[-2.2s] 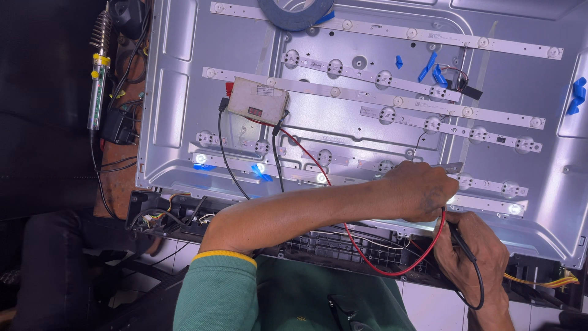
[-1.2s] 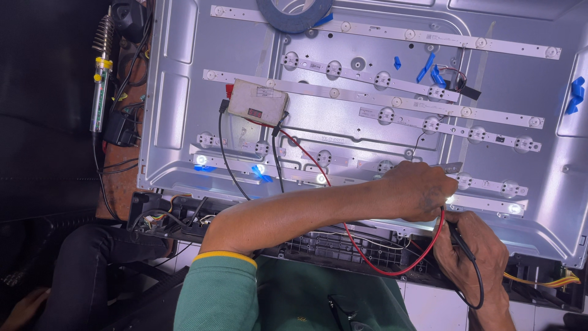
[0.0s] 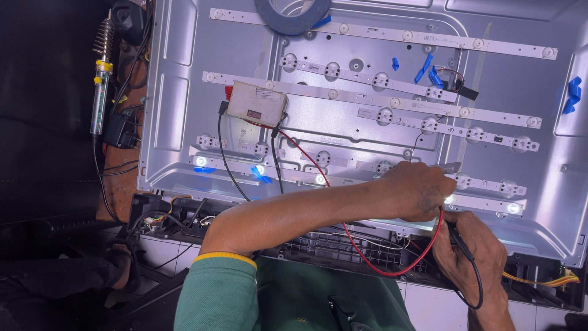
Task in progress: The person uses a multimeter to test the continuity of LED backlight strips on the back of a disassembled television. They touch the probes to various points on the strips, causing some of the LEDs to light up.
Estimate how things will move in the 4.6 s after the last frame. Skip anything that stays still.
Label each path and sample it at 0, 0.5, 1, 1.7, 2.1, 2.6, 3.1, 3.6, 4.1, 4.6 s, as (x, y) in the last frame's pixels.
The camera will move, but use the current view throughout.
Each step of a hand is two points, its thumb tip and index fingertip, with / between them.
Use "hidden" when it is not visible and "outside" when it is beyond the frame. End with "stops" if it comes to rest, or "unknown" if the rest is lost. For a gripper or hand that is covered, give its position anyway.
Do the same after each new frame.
red test probe: (441, 209) (442, 208) (442, 208) (441, 208) (441, 208) (441, 208) (441, 208) (440, 206) (412, 132) (425, 99)
black test probe: (458, 239) (457, 238) (458, 239) (458, 239) (458, 238) (458, 239) (458, 239) (458, 241) (475, 190) (473, 150)
left hand: (435, 205)/(438, 195) (435, 204)/(438, 195) (435, 205)/(437, 195) (433, 206)/(435, 196) (432, 204)/(434, 196) (434, 206)/(435, 196) (435, 207)/(436, 196) (434, 203)/(431, 196) (424, 139)/(424, 143) (436, 103)/(440, 105)
right hand: (444, 220)/(445, 222) (444, 220)/(444, 224) (442, 219)/(445, 223) (441, 219)/(445, 221) (442, 218)/(444, 221) (442, 219)/(443, 222) (441, 220)/(443, 222) (443, 219)/(446, 224) (461, 189)/(456, 179) (463, 137)/(459, 128)

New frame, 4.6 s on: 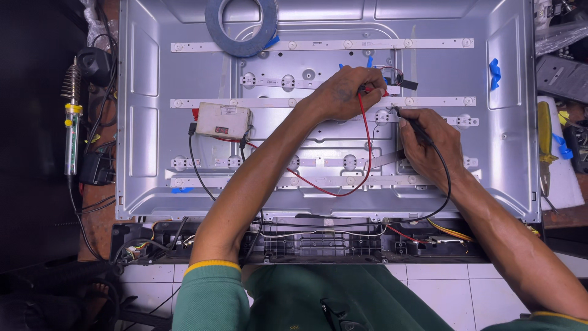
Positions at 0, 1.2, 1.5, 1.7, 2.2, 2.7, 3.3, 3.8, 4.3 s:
red test probe: (367, 91) (377, 92) (384, 92) (386, 93) (391, 91) (393, 96) (405, 104) stops
black test probe: (416, 128) (406, 131) (407, 132) (407, 132) (407, 135) (409, 137) (414, 142) stops
left hand: (377, 92)/(381, 95) (386, 96)/(389, 100) (390, 95)/(389, 100) (391, 94)/(391, 98) (391, 96)/(387, 100) (392, 97)/(387, 102) (396, 104)/(396, 94) (413, 118)/(403, 91) (411, 118)/(401, 92)
right hand: (405, 118)/(401, 111) (397, 127)/(396, 118) (398, 127)/(397, 117) stops

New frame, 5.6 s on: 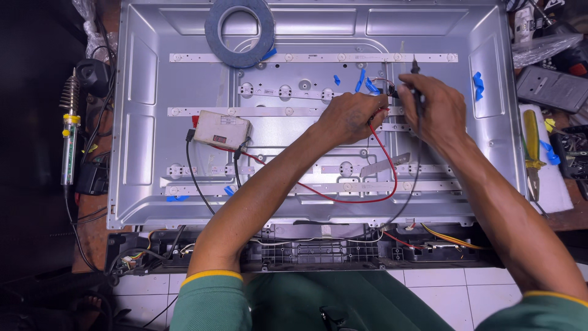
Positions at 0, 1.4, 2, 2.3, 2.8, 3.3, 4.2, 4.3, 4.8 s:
red test probe: (376, 116) (370, 118) (369, 116) (367, 114) (366, 106) (367, 105) (374, 102) (374, 102) (380, 101)
black test probe: (416, 81) (395, 67) (405, 70) (418, 110) (404, 135) (398, 139) (399, 145) stops
right hand: (402, 84)/(400, 77) (388, 74)/(387, 76) (389, 68)/(390, 66) (408, 105)/(417, 94) (395, 129)/(389, 122) (390, 133)/(384, 125) stops

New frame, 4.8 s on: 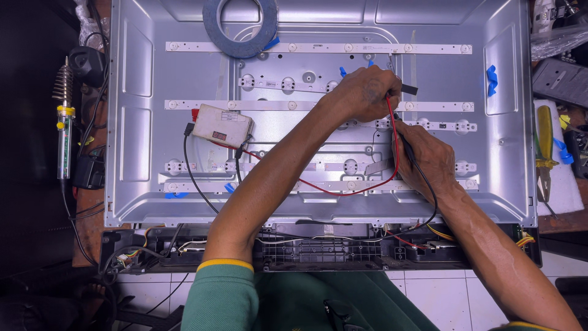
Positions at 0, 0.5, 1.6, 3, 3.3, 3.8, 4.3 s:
red test probe: (388, 97) (391, 100) (399, 102) stops

